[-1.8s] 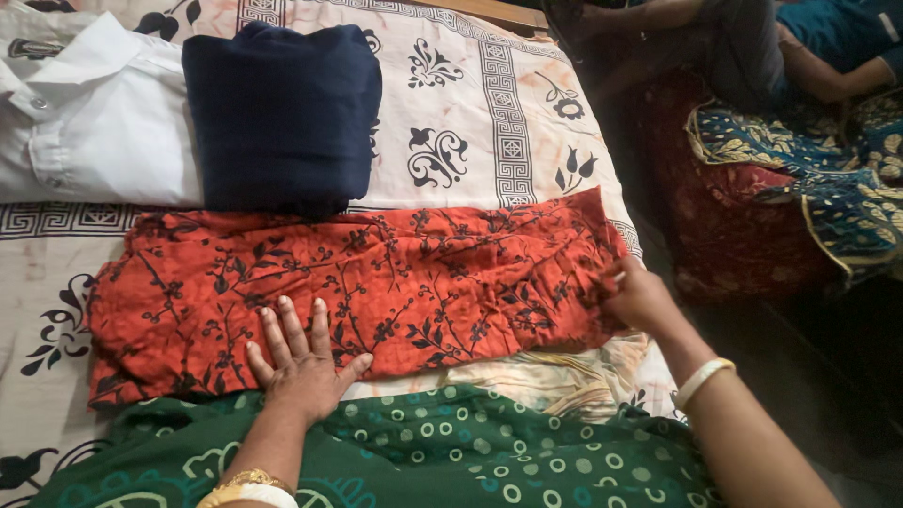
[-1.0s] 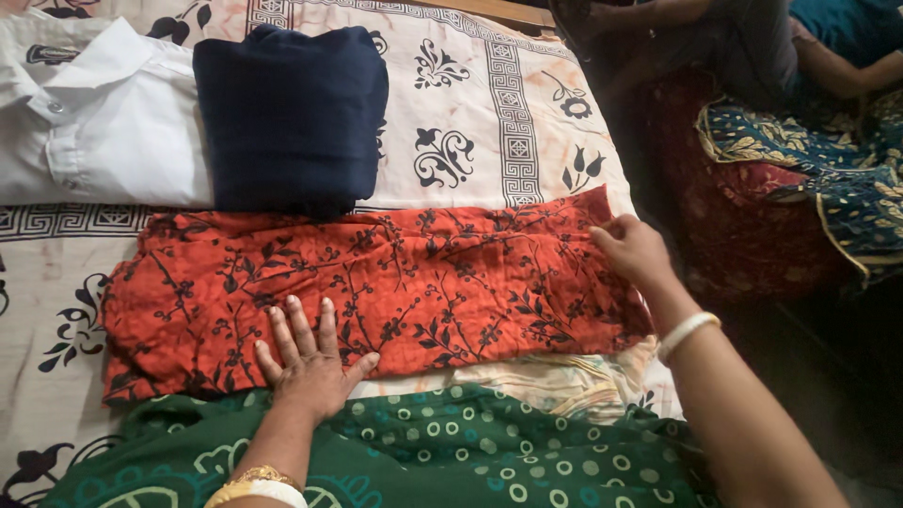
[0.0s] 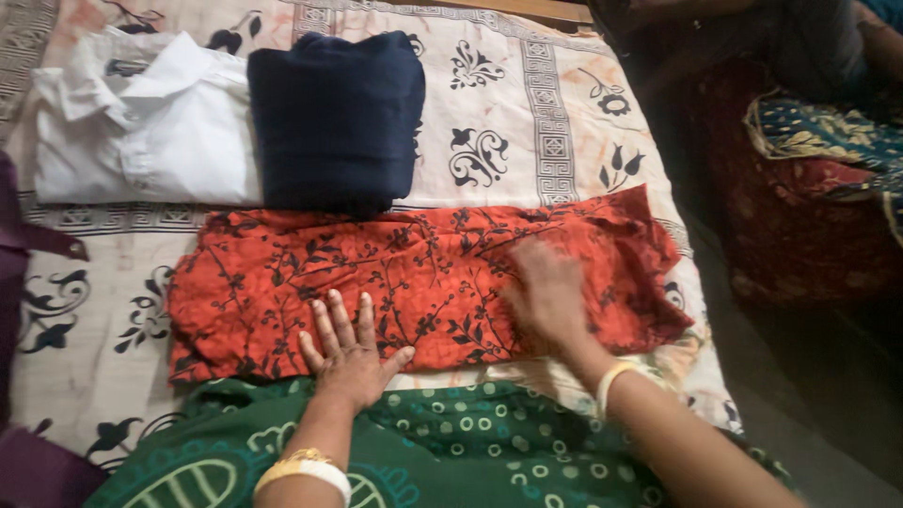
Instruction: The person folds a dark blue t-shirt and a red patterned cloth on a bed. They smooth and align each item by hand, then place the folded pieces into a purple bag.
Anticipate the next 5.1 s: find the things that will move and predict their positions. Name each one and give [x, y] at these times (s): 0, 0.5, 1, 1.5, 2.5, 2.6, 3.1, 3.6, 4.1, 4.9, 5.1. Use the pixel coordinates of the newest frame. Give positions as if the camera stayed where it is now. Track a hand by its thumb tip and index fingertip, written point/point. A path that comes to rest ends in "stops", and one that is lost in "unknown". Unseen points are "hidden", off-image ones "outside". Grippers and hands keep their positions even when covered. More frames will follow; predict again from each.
left hand: [411, 351]/[361, 293] [416, 349]/[366, 291] [408, 340]/[354, 290] [276, 252]/[228, 219] [267, 228]/[273, 217] [329, 268]/[346, 254] [321, 302]/[295, 231] [370, 321]/[346, 257] [339, 305]/[294, 250] [287, 259]/[215, 217] [333, 282]/[278, 240]
right hand: [505, 289]/[520, 249] [565, 272]/[591, 239] [501, 294]/[528, 258] [508, 298]/[529, 266] [511, 302]/[532, 271] [510, 302]/[531, 269] [513, 304]/[534, 272] [511, 303]/[533, 272] stops

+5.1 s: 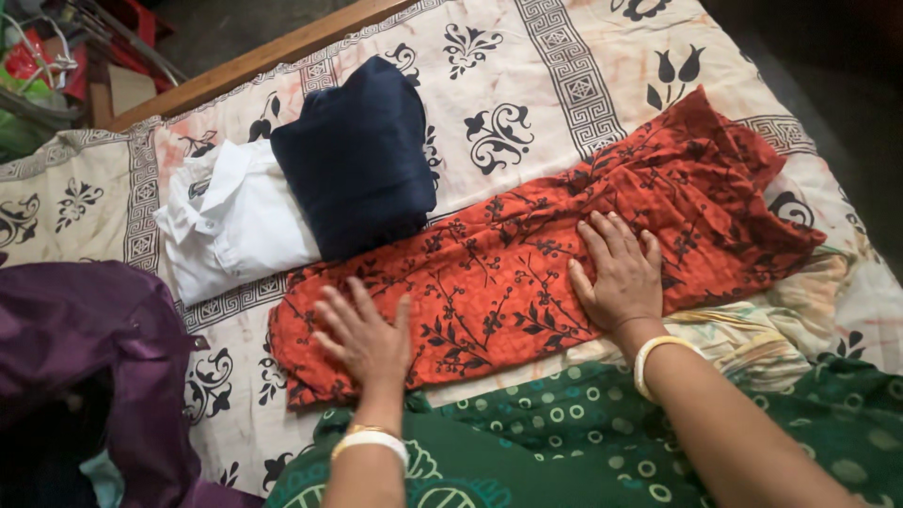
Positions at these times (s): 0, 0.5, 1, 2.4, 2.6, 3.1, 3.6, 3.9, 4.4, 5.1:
red floral patterned cloth: [533, 265] [533, 265] [533, 265] [476, 291] [470, 290] [482, 290] [479, 296] [486, 293] [492, 289] [440, 303]
right hand: [571, 263]/[583, 223] [574, 261]/[585, 219] [507, 246]/[505, 220] [501, 211]/[507, 203] [483, 198]/[489, 192] [522, 204]/[531, 192] [531, 197]/[560, 186] [545, 179]/[581, 172] [542, 169]/[572, 152] [492, 266]/[479, 225]

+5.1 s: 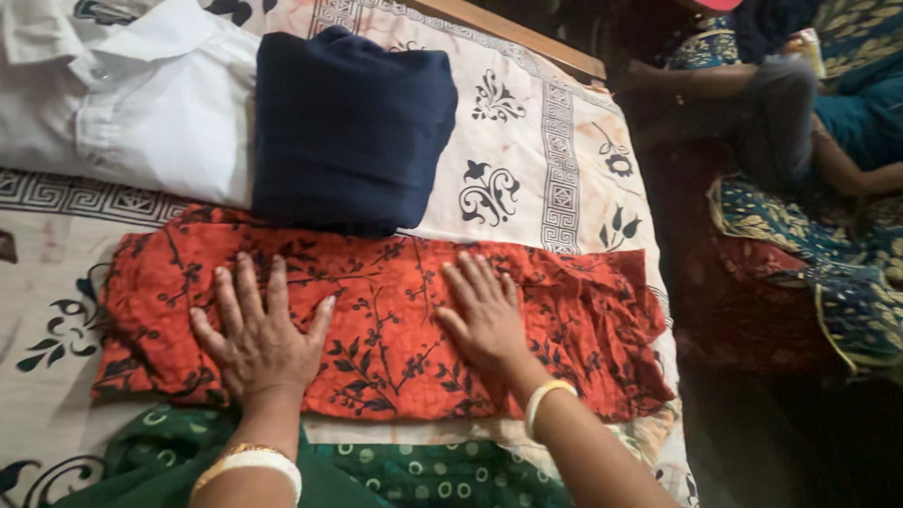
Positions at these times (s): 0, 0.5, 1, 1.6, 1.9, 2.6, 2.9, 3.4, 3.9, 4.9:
right hand: [441, 310]/[447, 263] [570, 285]/[589, 256] [590, 295]/[604, 293] [597, 268]/[600, 280] [603, 258]/[618, 263] [609, 262]/[627, 257] [573, 256]/[597, 242] [560, 292]/[580, 258] [502, 312]/[518, 269] [558, 331]/[592, 299]

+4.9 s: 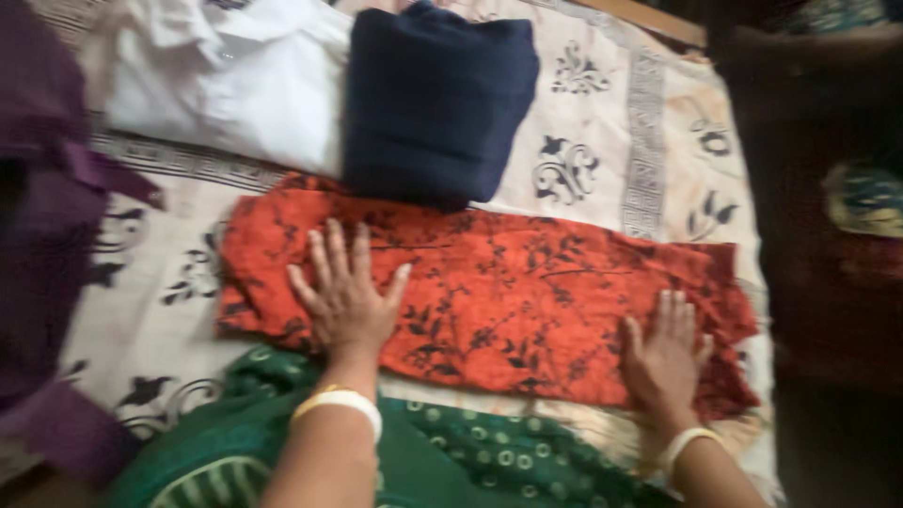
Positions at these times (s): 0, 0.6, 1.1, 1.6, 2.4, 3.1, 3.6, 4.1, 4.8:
red floral patterned cloth: [487, 298] [487, 298] [487, 298] [487, 298] [651, 343] [635, 338] [642, 340] [635, 337] [624, 336]
left hand: [405, 266]/[356, 222] [378, 251]/[356, 188] [282, 208]/[223, 148] [352, 278]/[333, 202] [277, 197]/[257, 195] [274, 190]/[256, 199] [286, 199]/[264, 208] [268, 183]/[247, 191] [257, 247]/[222, 261]
right hand: [627, 320]/[669, 291] [638, 336]/[674, 310] [652, 337]/[687, 315] [649, 343]/[687, 321] [660, 346]/[696, 323] stops

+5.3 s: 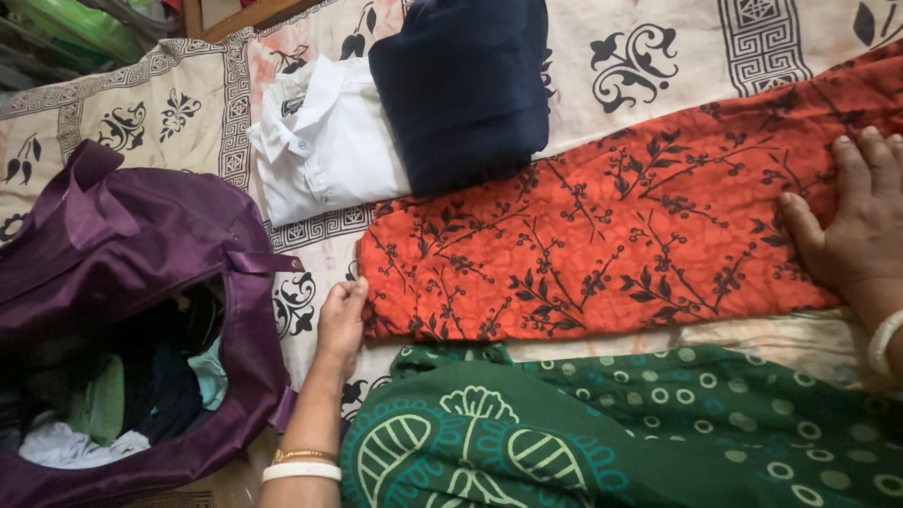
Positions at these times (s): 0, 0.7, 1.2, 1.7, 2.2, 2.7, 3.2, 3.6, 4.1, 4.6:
left hand: [363, 282]/[367, 289] [352, 284]/[337, 288] [346, 255]/[341, 271] [366, 240]/[352, 249] [448, 240]/[402, 215] [399, 234]/[365, 198] [526, 251]/[487, 202] [462, 241]/[423, 199] [501, 244]/[448, 208] [474, 298]/[424, 255]
right hand: [786, 200]/[847, 142] [789, 195]/[850, 140] [788, 193]/[845, 137] [786, 196]/[843, 137] [765, 192]/[823, 133] [760, 190]/[823, 124] [760, 189]/[823, 123] [764, 186]/[828, 120] [765, 186]/[824, 119] [767, 182]/[831, 103]

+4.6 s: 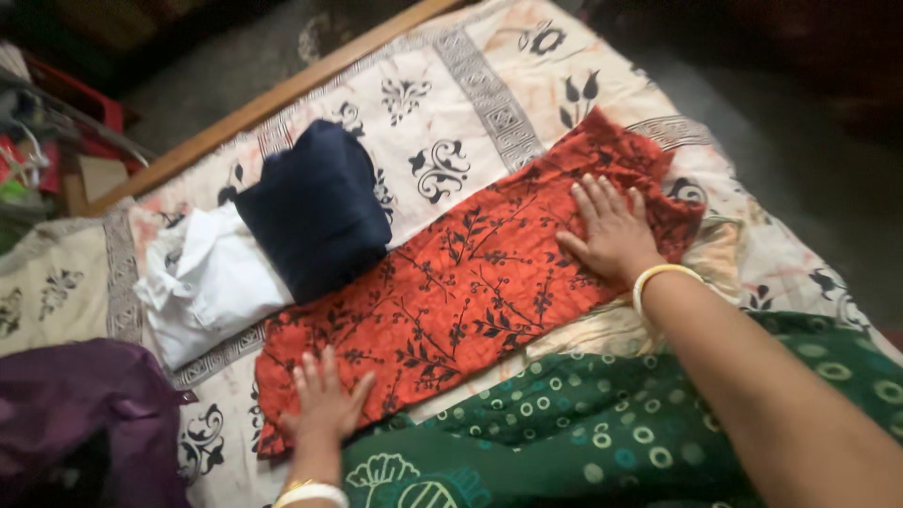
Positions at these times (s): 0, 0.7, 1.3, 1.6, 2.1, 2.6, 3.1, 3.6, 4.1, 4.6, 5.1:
red floral patterned cloth: [473, 285] [447, 307] [457, 308] [469, 290] [443, 314] [447, 347] [453, 305] [440, 302] stops
left hand: [375, 378]/[323, 349] [346, 434]/[332, 401] [303, 424]/[301, 401] [281, 415]/[281, 389] [245, 431]/[243, 398] [196, 460]/[215, 408] [339, 335]/[303, 306] [435, 341]/[401, 305] [417, 324]/[365, 301] [424, 337]/[394, 312] [420, 336]/[390, 310]
right hand: [559, 237]/[576, 183] [643, 247]/[628, 229] [631, 299]/[615, 237] [623, 263]/[608, 239] [639, 237]/[638, 212] [787, 143]/[754, 123] [563, 171]/[555, 149] [495, 293]/[490, 251] [505, 276]/[511, 225] [518, 271]/[518, 227] [616, 205]/[609, 175]

